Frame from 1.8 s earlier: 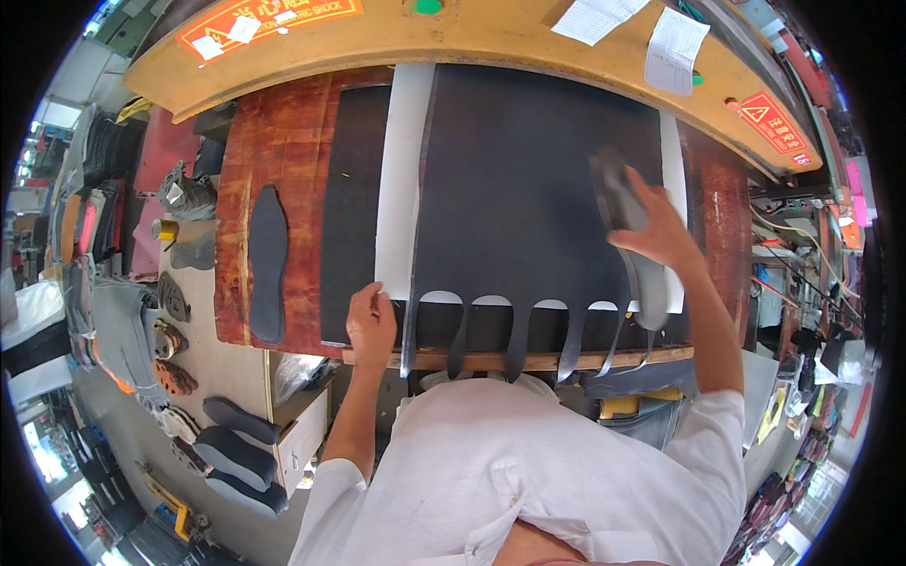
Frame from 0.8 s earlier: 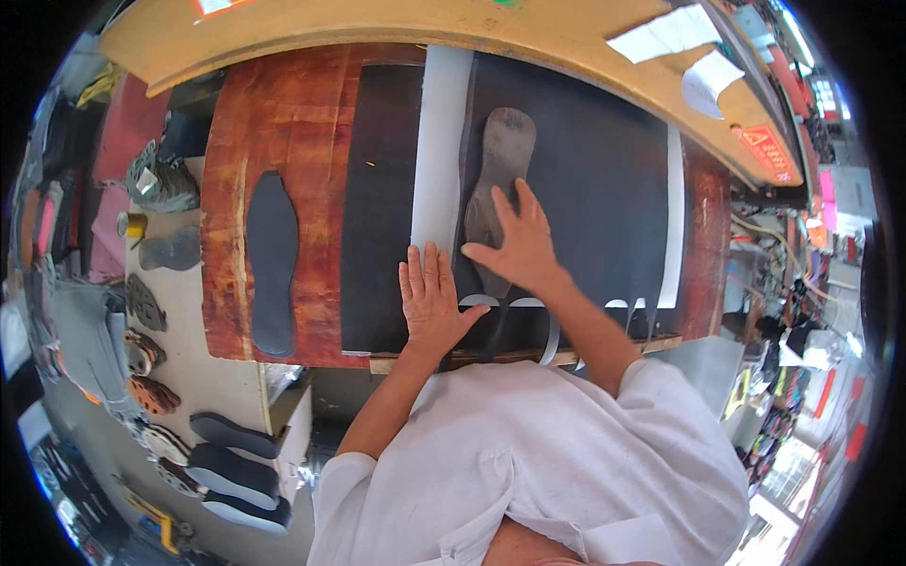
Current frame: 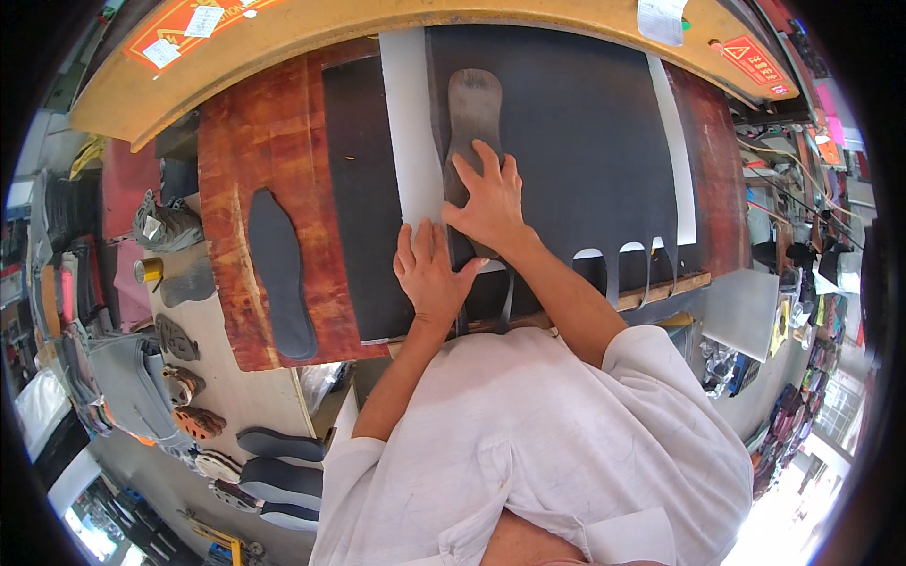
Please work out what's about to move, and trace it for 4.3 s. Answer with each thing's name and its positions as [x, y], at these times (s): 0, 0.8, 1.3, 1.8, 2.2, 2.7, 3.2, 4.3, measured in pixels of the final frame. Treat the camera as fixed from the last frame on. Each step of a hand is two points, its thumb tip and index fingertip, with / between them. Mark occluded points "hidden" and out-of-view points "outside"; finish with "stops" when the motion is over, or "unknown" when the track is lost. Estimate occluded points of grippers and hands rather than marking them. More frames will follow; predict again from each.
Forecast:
metal insole-shaped cutting die: [474, 163] [475, 164] [459, 143] [443, 54] [443, 54] [443, 54] [443, 54] [540, 143]
red wooden sliding press table with cutting mat: [488, 177] [488, 177] [494, 165] [494, 74] [485, 71] [461, 86] [483, 90] [508, 168]
left hand: [478, 260]/[436, 227] [478, 261]/[438, 226] [456, 268]/[425, 232] [408, 166]/[398, 179] [390, 87]/[381, 102] [392, 89]/[383, 103] [397, 111]/[388, 126] [422, 288]/[424, 272]
right hand: [451, 204]/[457, 159] [456, 209]/[458, 173] [453, 187]/[461, 154] [522, 113]/[519, 103] [445, 50]/[440, 45] [490, 79]/[490, 76] [493, 115]/[498, 117] [530, 180]/[537, 140]

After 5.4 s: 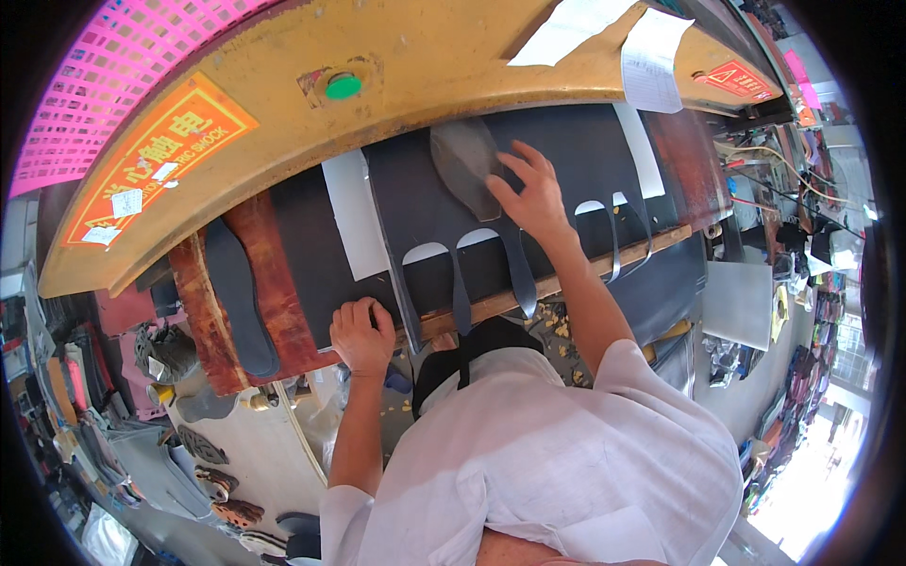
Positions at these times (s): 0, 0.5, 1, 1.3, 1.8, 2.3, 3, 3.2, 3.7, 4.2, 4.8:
metal insole-shaped cutting die: [462, 153] hidden hidden hidden [458, 146] [510, 220] [537, 198] [520, 156] hidden hidden [509, 123]
red wooden sliding press table with cutting mat: [460, 191] [475, 158] [455, 156] [447, 155] [467, 183] [498, 258] [498, 252] [499, 218] [487, 162] [459, 151] [493, 172]
left hand: [376, 305]/[372, 303] [328, 204]/[323, 208] [317, 189]/[308, 193] [321, 185]/[314, 198] [356, 263]/[352, 261] [461, 305]/[440, 277] [412, 383]/[396, 369] [392, 347]/[378, 331] [340, 223]/[337, 238] [328, 200]/[324, 212] [335, 251]/[338, 259]
right hand: [494, 184]/[501, 157] [634, 96]/[652, 91] [534, 147]/[537, 145] [537, 141]/[542, 140] [539, 208]/[546, 186] [513, 266]/[519, 211] [529, 251]/[530, 216] [508, 204]/[512, 170] [634, 97]/[646, 89] [542, 151]/[544, 147] [564, 203]/[564, 199]

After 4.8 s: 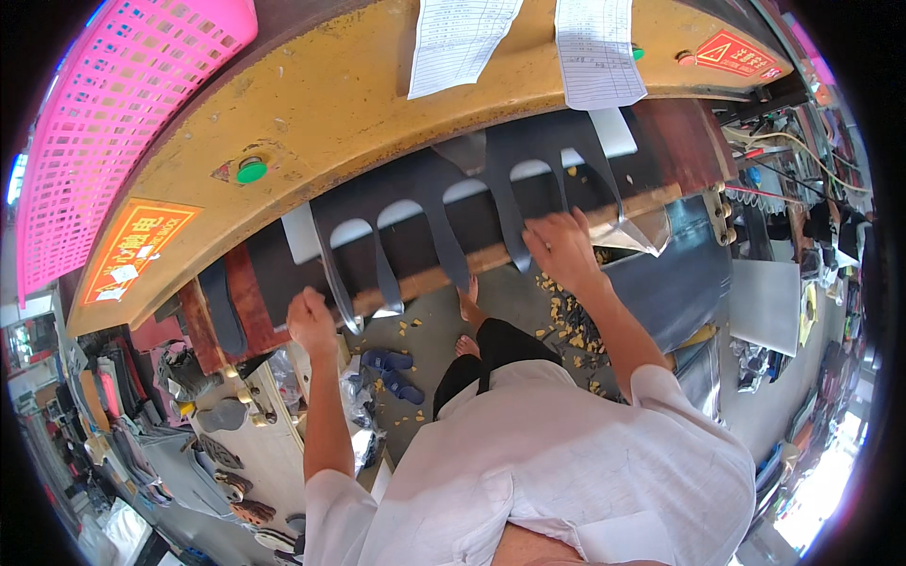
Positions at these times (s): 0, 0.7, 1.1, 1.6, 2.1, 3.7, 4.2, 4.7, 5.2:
metal insole-shaped cutting die: [462, 149] [562, 233] [556, 220] [523, 148] hidden [582, 208] [600, 203] [592, 179] [577, 135]
red wooden sliding press table with cutting mat: [446, 205] [481, 288] [481, 288] [495, 217] [442, 189] [493, 254] [493, 254] [486, 244] [471, 180]
left hand: [310, 290]/[316, 296] [478, 339]/[470, 354] [479, 340]/[471, 355] [441, 260]/[435, 278] [437, 213]/[425, 216] [513, 317]/[510, 317] [517, 334]/[514, 334] [509, 309]/[506, 310] [463, 227]/[459, 225]
right hand: [529, 229]/[530, 224] [566, 278]/[568, 230] [551, 284]/[553, 249] [519, 215]/[524, 181] [585, 88]/[624, 66] [586, 254]/[588, 210] [596, 262]/[599, 230] [588, 238]/[591, 205] [590, 237]/[602, 215]

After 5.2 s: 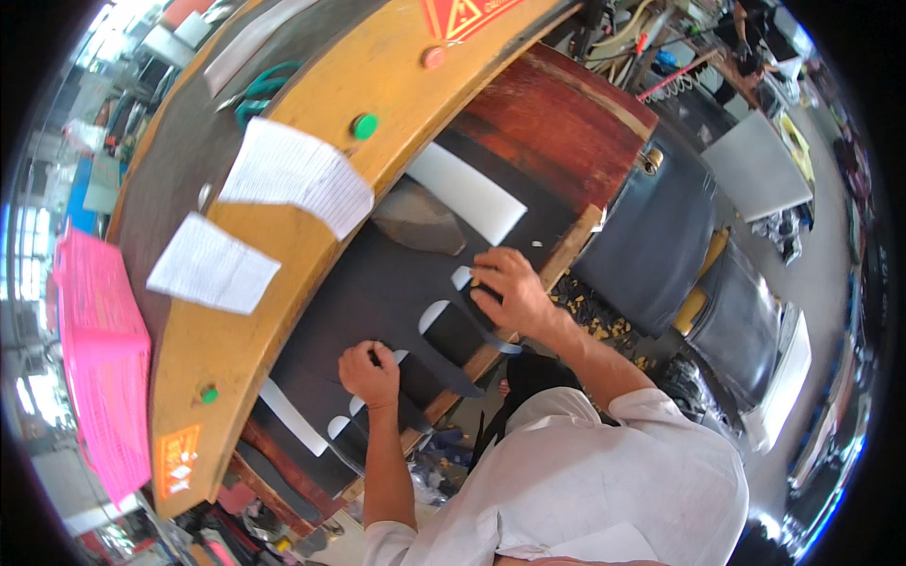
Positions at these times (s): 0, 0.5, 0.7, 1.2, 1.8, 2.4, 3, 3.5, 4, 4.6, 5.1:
metal insole-shaped cutting die: [408, 215] hidden hidden hidden [418, 219] [584, 201] [607, 225] stops
red wooden sliding press table with cutting mat: [396, 276] [396, 294] [385, 300] [382, 277] [427, 290] [439, 311] stops
black insole material sheet: [368, 290] [368, 290] [368, 290] [368, 290] [368, 290] [368, 290] [419, 357] [436, 354] [436, 360] [432, 369] [419, 374]
bunch of black cut insoles: hidden hidden hidden hidden hidden [508, 274] [508, 274] [508, 274] [509, 275] [469, 301] [442, 269]
left hand: [381, 342]/[376, 343] [385, 317]/[374, 312] [374, 306]/[363, 301] [372, 300]/[362, 296] [438, 338]/[431, 335] [495, 373]/[490, 375] [571, 372]/[567, 373] [560, 357]/[571, 354] [553, 346]/[571, 355] [552, 383]/[560, 380] [526, 404]/[533, 392]
right hand: [479, 292]/[476, 266] [390, 201]/[386, 148] [418, 204]/[412, 168] [438, 214]/[432, 196] [446, 257]/[435, 210] [588, 226]/[588, 187] [586, 316]/[601, 317] [590, 319]/[577, 299] [572, 325]/[543, 304] [506, 333]/[485, 320] [467, 255]/[468, 265]

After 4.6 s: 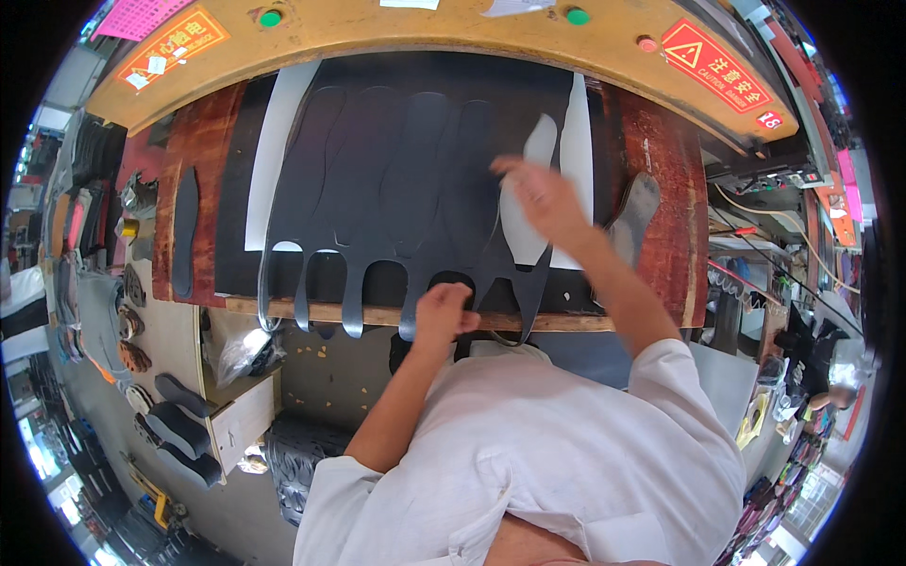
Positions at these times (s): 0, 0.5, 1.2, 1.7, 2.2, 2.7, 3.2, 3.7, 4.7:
black insole material sheet: [418, 170] [404, 165] [375, 159] [377, 149] [407, 165] [406, 164] [415, 165] [418, 168] [405, 166]
bunch of black cut insoles: [503, 153] [508, 121] [439, 143] [364, 150] [367, 158] [358, 176] [363, 171] [361, 141] [307, 173]
left hand: [472, 286]/[477, 293] [439, 277]/[450, 280] [379, 270]/[390, 277] [354, 252]/[367, 257] [352, 259]/[366, 265] [330, 254]/[339, 251] [346, 258]/[353, 258] [351, 265]/[364, 264] [278, 244]/[283, 261]
right hand: [506, 189]/[501, 170] [546, 118]/[534, 128] [460, 140]/[460, 145] [369, 221]/[361, 203] [374, 235]/[366, 220] [356, 260]/[349, 223] [350, 253]/[347, 228] [363, 173]/[371, 174] [318, 261]/[304, 239]

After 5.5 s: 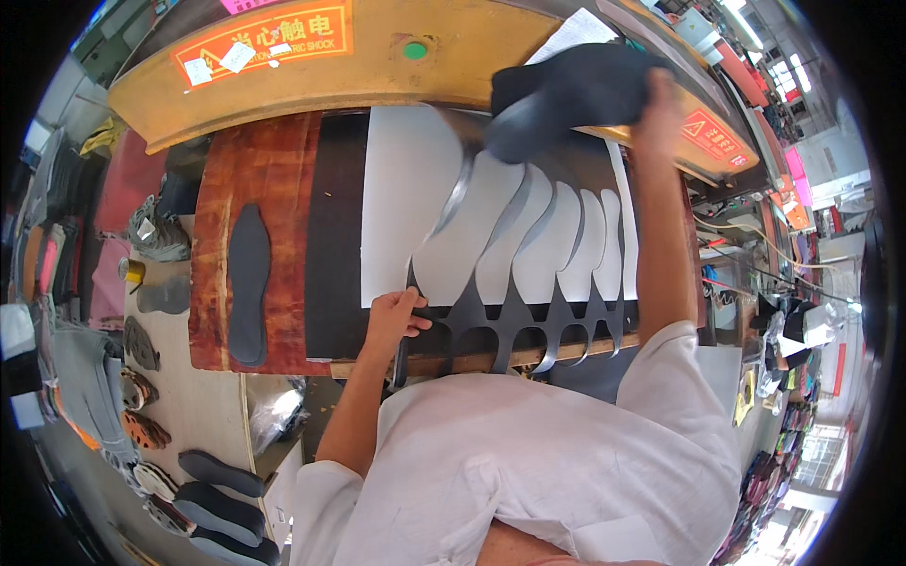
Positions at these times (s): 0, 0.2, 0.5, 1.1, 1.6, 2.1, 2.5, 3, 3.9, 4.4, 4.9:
metal insole-shaped cutting die: [657, 269] [657, 269] [657, 269] [657, 269] [657, 269] [657, 269] [657, 269] [657, 269] [616, 249] [484, 262] [480, 264]
black insole material sheet: [524, 226] [512, 223] [512, 211] [512, 211] [512, 211] [511, 214] [506, 239] [503, 254] stops
bunch of black cut insoles: [573, 92] [589, 60] [583, 46] [309, 257] [244, 281] stops
left hand: [413, 288]/[421, 303] [414, 288]/[422, 303] [416, 276]/[387, 245] [349, 270]/[352, 277] [290, 296]/[249, 285] [396, 318]/[377, 302] [369, 399]/[351, 386] [369, 359]/[359, 354] [383, 303]/[380, 295] [383, 286]/[383, 277] [377, 285]/[377, 277]
right hand: [633, 68]/[632, 74] [639, 30]/[627, 33] outside [452, 135]/[440, 127] [577, 253]/[577, 247] [612, 300]/[622, 294] [604, 368]/[599, 370] [631, 331]/[631, 332] [613, 270]/[618, 232] [505, 292]/[468, 270] [498, 292]/[456, 261]

